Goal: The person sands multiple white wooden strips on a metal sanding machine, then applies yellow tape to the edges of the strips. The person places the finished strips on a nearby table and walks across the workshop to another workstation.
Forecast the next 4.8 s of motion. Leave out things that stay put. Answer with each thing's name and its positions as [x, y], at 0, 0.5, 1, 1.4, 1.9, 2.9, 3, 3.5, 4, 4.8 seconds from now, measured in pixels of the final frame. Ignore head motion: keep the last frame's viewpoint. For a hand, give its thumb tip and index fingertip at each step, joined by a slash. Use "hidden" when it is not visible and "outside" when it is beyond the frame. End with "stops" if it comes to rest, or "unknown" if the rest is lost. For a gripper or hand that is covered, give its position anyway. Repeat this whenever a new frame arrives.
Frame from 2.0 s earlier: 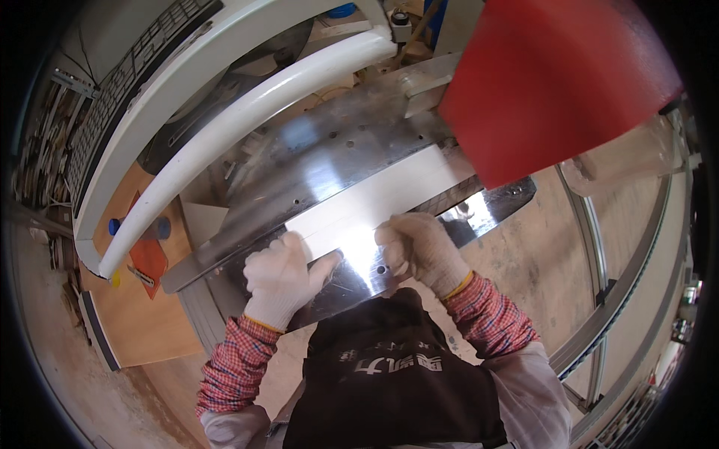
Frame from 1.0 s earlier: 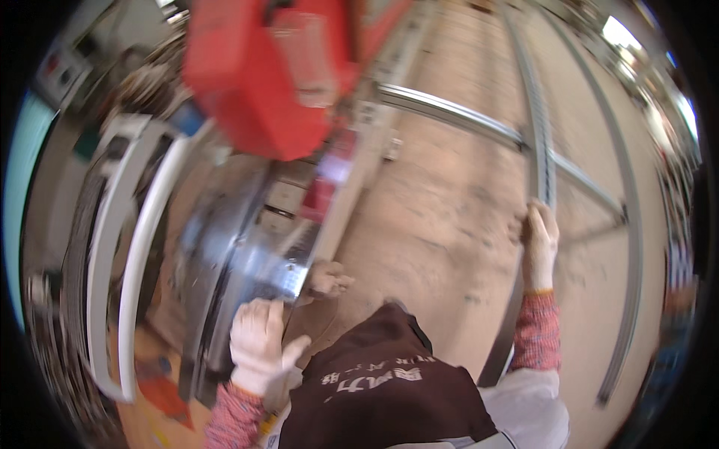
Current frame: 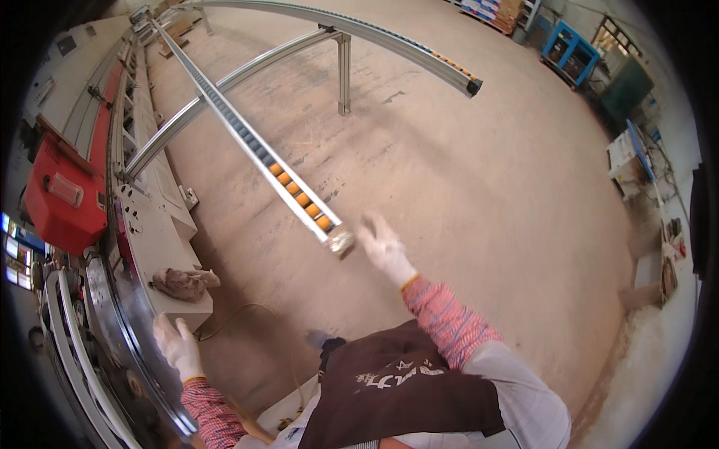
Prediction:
left hand: [178, 321]/[167, 312] [435, 287]/[423, 280] [467, 90]/[458, 80] [452, 86]/[442, 83] [472, 103]/[462, 109] [427, 19]/[422, 20] [422, 21]/[417, 22] [394, 10]/[391, 13] [359, 15]/[356, 20] [332, 10]/[333, 14]
right hand: [358, 229]/[366, 212] [475, 245]/[470, 240] [530, 261]/[530, 261] [521, 212]/[519, 214] [499, 111]/[497, 114] [448, 55]/[449, 57] [434, 34]/[435, 38] [444, 50]/[442, 51] [393, 27]/[393, 29] [395, 30]/[397, 32]

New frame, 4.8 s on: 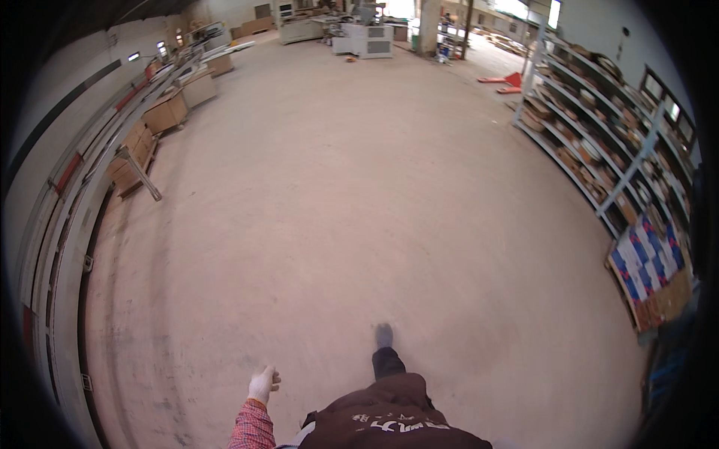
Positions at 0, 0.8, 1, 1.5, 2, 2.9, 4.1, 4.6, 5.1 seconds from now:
left hand: [274, 368]/[278, 372] [282, 306]/[286, 313] [258, 218]/[262, 226] [247, 205]/[249, 213] [249, 182]/[253, 190] [251, 140]/[253, 146] [252, 35]/[254, 33] [243, 42]/[243, 41] [240, 51]/[238, 52]
right hand: [431, 427]/[434, 428] [364, 221]/[365, 226] [425, 250]/[431, 252] [340, 149]/[342, 153] [328, 136]/[332, 140] [287, 93]/[289, 96] [269, 72]/[270, 74] [277, 84]/[278, 85] [267, 79]/[269, 81]

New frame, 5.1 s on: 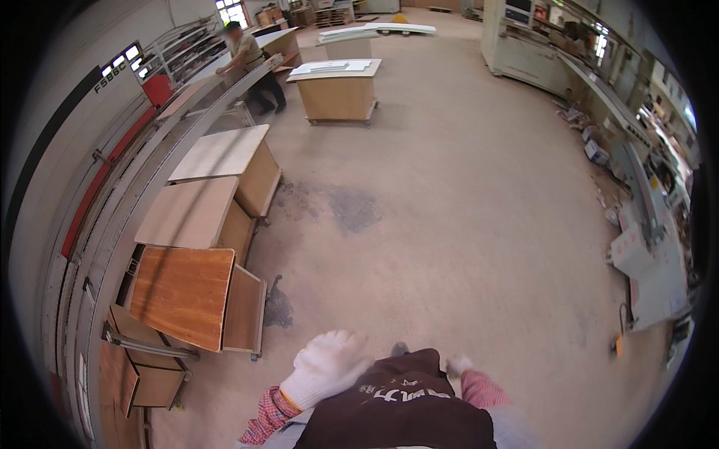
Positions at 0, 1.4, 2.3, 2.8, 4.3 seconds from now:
left hand: [368, 358]/[361, 341] [326, 99]/[323, 97] [331, 69]/[330, 68] [322, 66]/[319, 66] [331, 57]/[328, 57]
right hand: [444, 361]/[446, 366] [389, 170]/[393, 175] [393, 138]/[392, 143] [370, 113]/[373, 116] [376, 112]/[380, 119]

